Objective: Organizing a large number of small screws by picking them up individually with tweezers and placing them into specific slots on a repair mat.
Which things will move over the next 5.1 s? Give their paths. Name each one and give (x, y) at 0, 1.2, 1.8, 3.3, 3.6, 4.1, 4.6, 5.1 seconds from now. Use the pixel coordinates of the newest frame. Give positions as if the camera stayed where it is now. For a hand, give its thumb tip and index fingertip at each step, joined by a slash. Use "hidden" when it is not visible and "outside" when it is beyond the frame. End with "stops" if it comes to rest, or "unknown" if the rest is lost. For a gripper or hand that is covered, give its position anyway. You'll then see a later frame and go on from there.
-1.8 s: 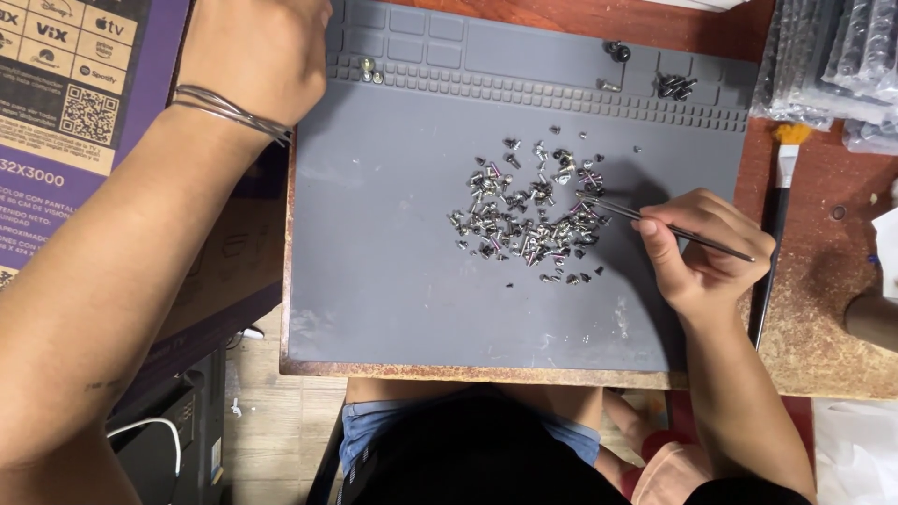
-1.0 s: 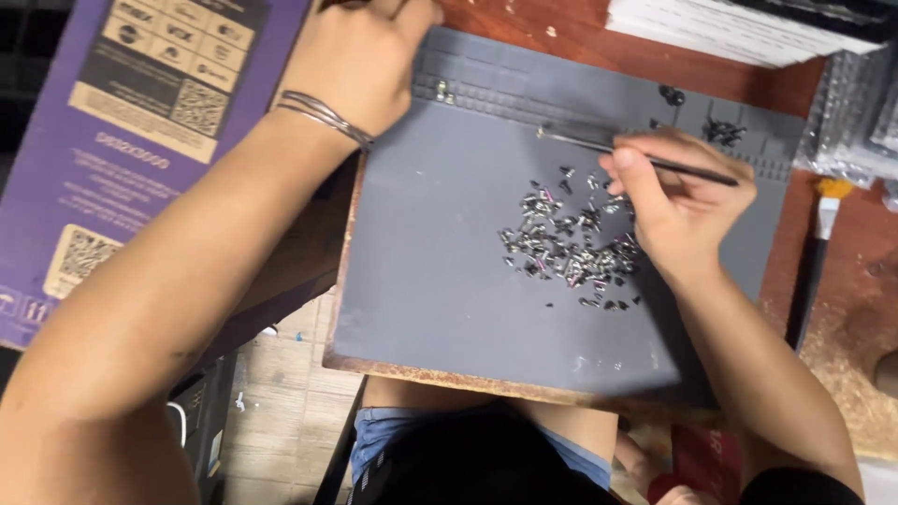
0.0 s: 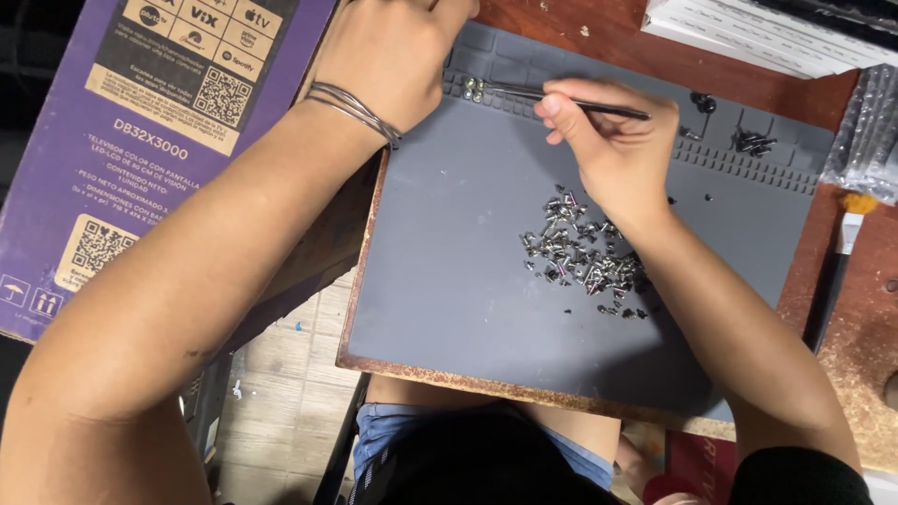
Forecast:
black metal tweezers: (564, 101) (745, 245) (819, 218) (810, 223) (813, 194) (777, 193) (776, 167) (771, 191)
silver pan-head screw: hidden hidden hidden (673, 185) (685, 164) (668, 171) (668, 171) (682, 171)
left hand: (411, 56)/(461, 9) (408, 40)/(460, 7) (410, 40)/(461, 10) (411, 40)/(457, 7) (415, 37)/(457, 6) (422, 26)/(445, 14) stops
right hand: (551, 96)/(550, 89) (707, 236)/(710, 235) (773, 197)/(775, 203) (760, 210)/(764, 212) (795, 180)/(791, 183) (749, 179)/(754, 181) (748, 148)/(735, 180) (744, 174)/(742, 179)

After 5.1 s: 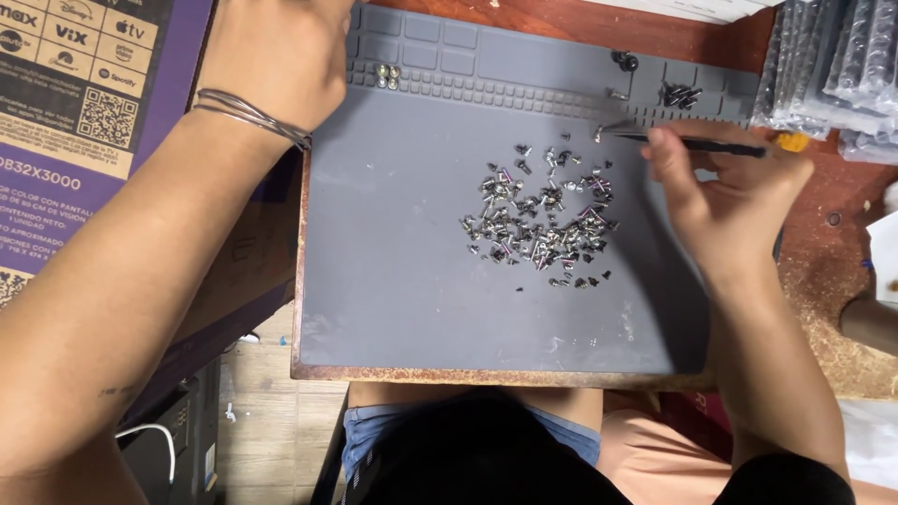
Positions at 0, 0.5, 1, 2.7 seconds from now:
black metal tweezers: (683, 142) (731, 111) (710, 109) (705, 121)
silver pan-head screw: (599, 133) (638, 76) (632, 76) (627, 76)
left hand: (311, 20)/(335, 8) (313, 30)/outside (318, 18)/outside unknown
right hand: (655, 128)/(657, 133) (723, 94)/(703, 106) (699, 92)/(689, 100) (691, 104)/(679, 116)

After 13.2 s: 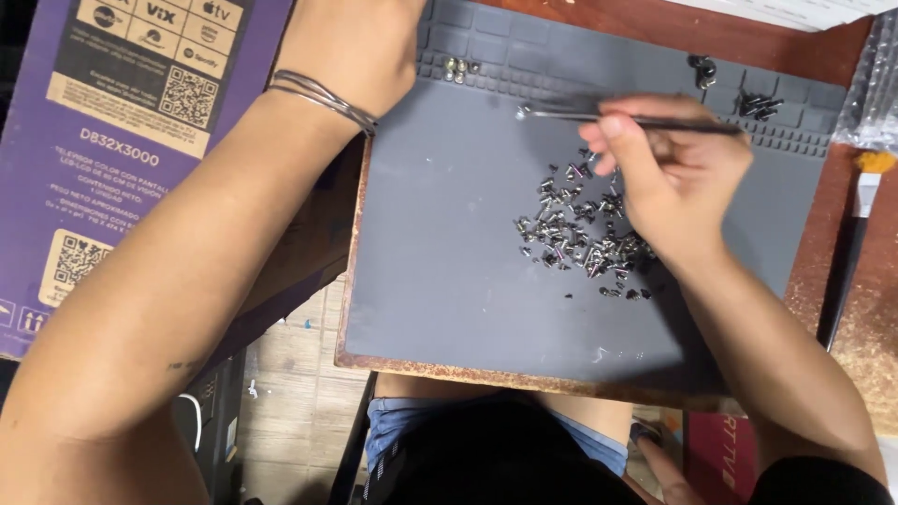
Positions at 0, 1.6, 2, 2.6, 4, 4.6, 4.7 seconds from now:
black metal tweezers: (634, 121) (710, 204) (764, 208) (688, 213) (713, 212) (838, 187) (872, 175)
small bright silver screw: (522, 112) (471, 80) stops
long black screw: hidden hidden hidden hidden (627, 177) (718, 132) (760, 117)
right hand: (611, 116)/(599, 115) (678, 196)/(682, 187) (736, 195)/(737, 192) (659, 204)/(669, 198) (679, 203)/(683, 199) (825, 174)/(811, 178) (874, 162)/(863, 167)

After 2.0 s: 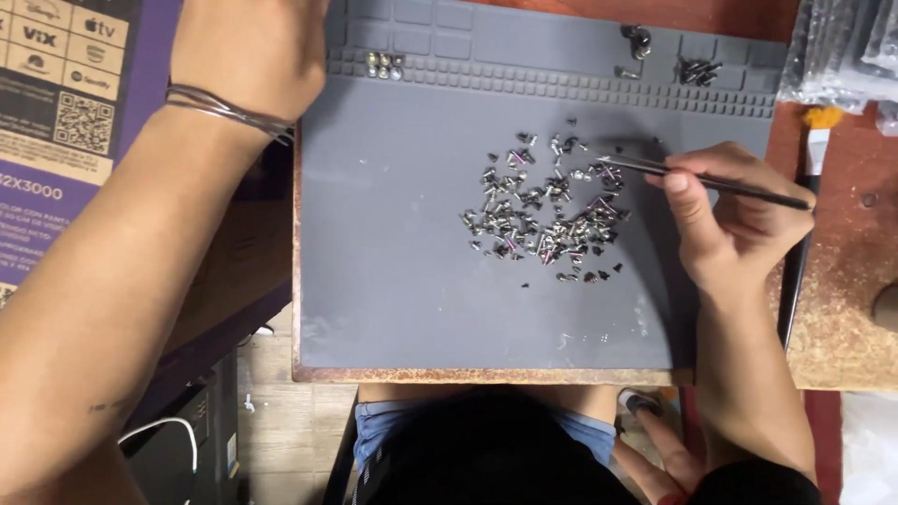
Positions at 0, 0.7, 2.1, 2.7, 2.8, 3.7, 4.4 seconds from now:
black metal tweezers: (699, 180) (623, 192) (649, 188) (770, 151) (804, 136) (822, 128) (807, 122)
long black screw: hidden hidden (560, 161) (648, 105) (690, 85) (716, 81) (706, 81)
right hand: (670, 169)/(672, 165) (593, 186)/(603, 179) (613, 183)/(618, 178) (756, 139)/(745, 144) (803, 122)/(796, 127) (823, 109)/(801, 118) (806, 104)/(788, 109)

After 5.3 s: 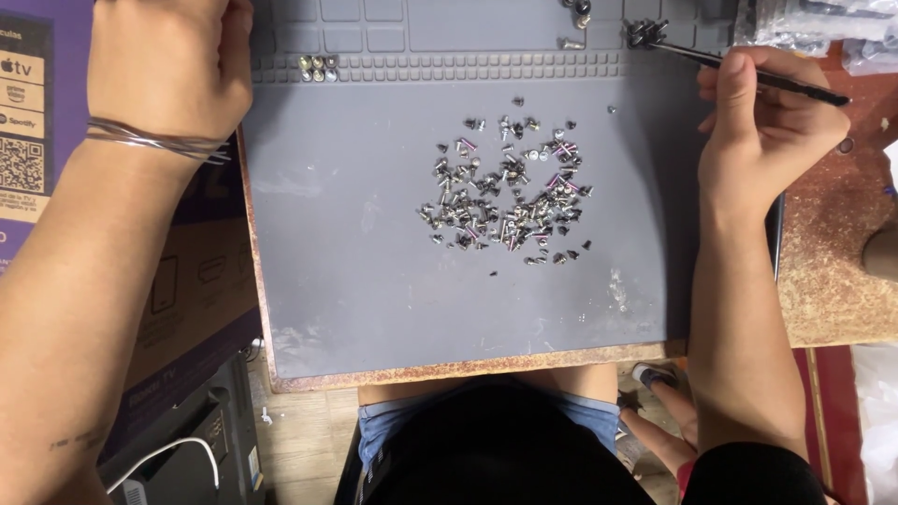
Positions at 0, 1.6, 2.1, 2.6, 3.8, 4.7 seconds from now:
black metal tweezers: (748, 73) (761, 71) (752, 73) (758, 71) (756, 64) outside
right hand: (738, 54)/(726, 67) (751, 54)/(740, 64) (741, 55)/(729, 68) (752, 51)/(734, 62) (753, 47)/(746, 52) outside/(700, 33)

